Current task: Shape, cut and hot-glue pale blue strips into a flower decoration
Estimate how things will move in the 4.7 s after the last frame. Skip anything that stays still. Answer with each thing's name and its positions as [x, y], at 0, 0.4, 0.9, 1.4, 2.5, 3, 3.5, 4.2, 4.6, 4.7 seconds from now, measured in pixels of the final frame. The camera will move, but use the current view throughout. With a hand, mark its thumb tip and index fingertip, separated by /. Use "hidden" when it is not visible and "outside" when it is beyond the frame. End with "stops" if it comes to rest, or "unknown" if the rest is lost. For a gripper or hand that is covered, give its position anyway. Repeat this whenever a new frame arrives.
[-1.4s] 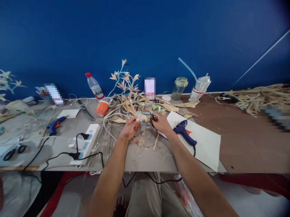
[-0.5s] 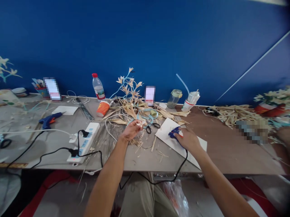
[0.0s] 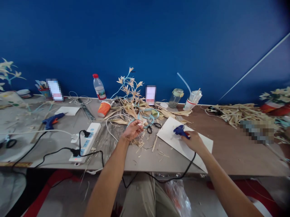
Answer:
dark blue hot glue gun: [181, 132] [194, 121] [164, 124] [164, 124] [164, 125] [165, 124] [169, 122] [172, 124] [175, 134] [175, 135]
right hand: [182, 134]/[183, 133] [191, 126]/[183, 125] [163, 131]/[157, 129] [163, 132]/[158, 131] [160, 133]/[158, 135] [160, 134]/[159, 135] [163, 130]/[160, 131] [168, 128]/[172, 125] [174, 138]/[179, 133] [175, 139]/[179, 133]

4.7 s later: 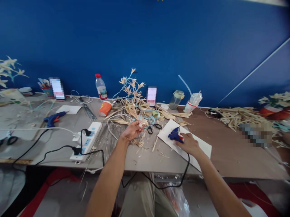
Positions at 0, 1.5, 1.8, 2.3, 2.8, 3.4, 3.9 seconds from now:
black-handled scissors: [152, 126] [152, 126] [155, 125] [153, 126] [162, 118] [159, 121] [162, 123]
dark blue hot glue gun: [176, 136] [187, 125] stops
left hand: [144, 127]/[141, 125] [138, 119]/[139, 120] [137, 119]/[138, 120] [136, 119]/[137, 119] [134, 117]/[134, 117] stops
right hand: [175, 141]/[179, 134] [156, 119]/[153, 118] [154, 125]/[156, 122] [150, 129]/[154, 124] [159, 119]/[157, 120] [158, 124]/[150, 124] [160, 127]/[153, 126]

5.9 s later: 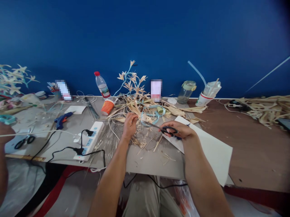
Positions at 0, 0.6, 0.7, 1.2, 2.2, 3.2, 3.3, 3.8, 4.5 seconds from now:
black-handled scissors: [162, 128] [163, 128] [163, 129] [164, 129] [163, 129] [162, 128] [162, 128] [164, 131] [159, 118]
right hand: [167, 130]/[159, 132] [167, 129]/[160, 131] [167, 130]/[160, 131] [169, 130]/[161, 132] [168, 131]/[161, 132] [166, 131]/[160, 132] [165, 131]/[160, 132] [167, 132]/[160, 132] [159, 121]/[160, 116]

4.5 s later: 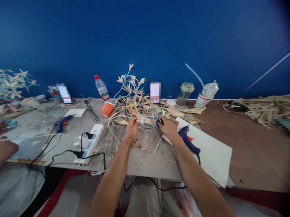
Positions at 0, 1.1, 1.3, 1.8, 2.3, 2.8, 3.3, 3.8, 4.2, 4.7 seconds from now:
black-handled scissors: [159, 119] [159, 124] [159, 123] [163, 121] [167, 118] stops
left hand: [140, 121]/[139, 121] [139, 120]/[137, 121] [140, 122]/[138, 122] [135, 119]/[135, 120] [133, 118]/[134, 119] [133, 118]/[134, 119] [147, 126]/[145, 124] [135, 117]/[135, 119] [138, 118]/[138, 120] [140, 119]/[139, 121]
right hand: [159, 123]/[160, 118] [159, 124]/[160, 121] [158, 124]/[160, 120] [159, 121]/[159, 116] [150, 131]/[146, 131] [153, 127]/[150, 127] [150, 125]/[149, 118] [148, 126]/[145, 123] [145, 129]/[144, 118] [143, 132]/[140, 122]

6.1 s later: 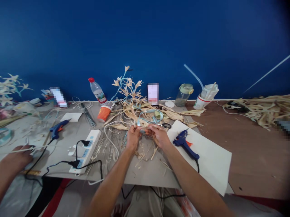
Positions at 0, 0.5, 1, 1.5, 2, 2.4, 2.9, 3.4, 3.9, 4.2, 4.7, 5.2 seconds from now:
black-handled scissors: [165, 125] [165, 125] [165, 125] [165, 125] [165, 125] [165, 125] [165, 125] [165, 125] [165, 125] [165, 125] [158, 131] [160, 128]
pale blue ribbon strip: [139, 124] [139, 124] [138, 123] [138, 124] [138, 124] [138, 124] [138, 125] [139, 124] [139, 124] [143, 127] [144, 128] [145, 128]
right hand: [149, 126]/[150, 126] [149, 126]/[149, 126] [148, 127]/[149, 128] [149, 127]/[149, 128] [149, 127]/[148, 128] [149, 127]/[149, 128] [149, 126]/[149, 130] [150, 125]/[150, 129] [153, 123]/[150, 125] [162, 121]/[160, 119] [159, 131]/[160, 124] [161, 128]/[161, 124]

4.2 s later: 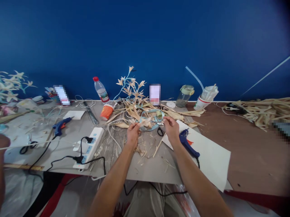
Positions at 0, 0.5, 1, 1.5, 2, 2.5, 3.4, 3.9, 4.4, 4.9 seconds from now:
black-handled scissors: [161, 130] [160, 130] [162, 126] [164, 121] [159, 133] [152, 132] [150, 131] [150, 131] [152, 130] [157, 125]
right hand: [164, 119]/[162, 118] [160, 129]/[162, 123] [162, 126]/[163, 123] [166, 122]/[160, 119] [155, 137]/[153, 133] [148, 133]/[147, 132] [146, 134]/[145, 133] [147, 132]/[145, 133] [148, 130]/[147, 130] [157, 127]/[161, 118]

